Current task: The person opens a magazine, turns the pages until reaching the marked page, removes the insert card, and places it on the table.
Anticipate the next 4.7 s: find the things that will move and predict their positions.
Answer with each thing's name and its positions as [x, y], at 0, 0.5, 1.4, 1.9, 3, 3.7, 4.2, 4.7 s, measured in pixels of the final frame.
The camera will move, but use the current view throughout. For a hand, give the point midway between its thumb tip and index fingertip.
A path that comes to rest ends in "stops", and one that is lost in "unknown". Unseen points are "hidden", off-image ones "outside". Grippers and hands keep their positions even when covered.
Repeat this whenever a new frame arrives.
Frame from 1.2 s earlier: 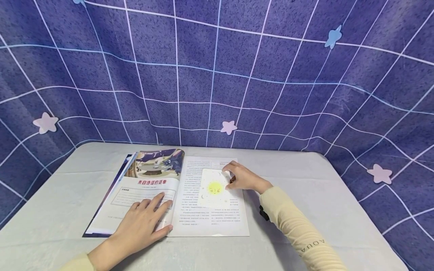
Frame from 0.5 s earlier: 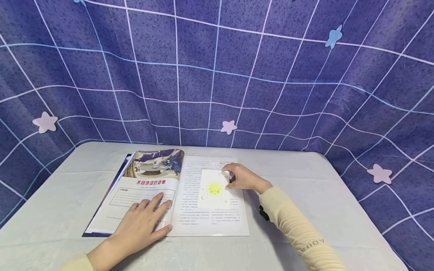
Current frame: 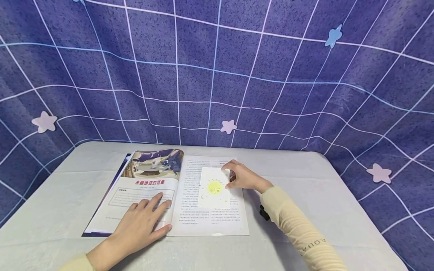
white card with a yellow sun: [214, 187] [214, 186] [215, 184] [216, 182] [235, 178] [252, 177] [260, 176] [264, 179]
right hand: [220, 178] [220, 177] [220, 172] [222, 170] [240, 166] [256, 165] [264, 165] [267, 168]

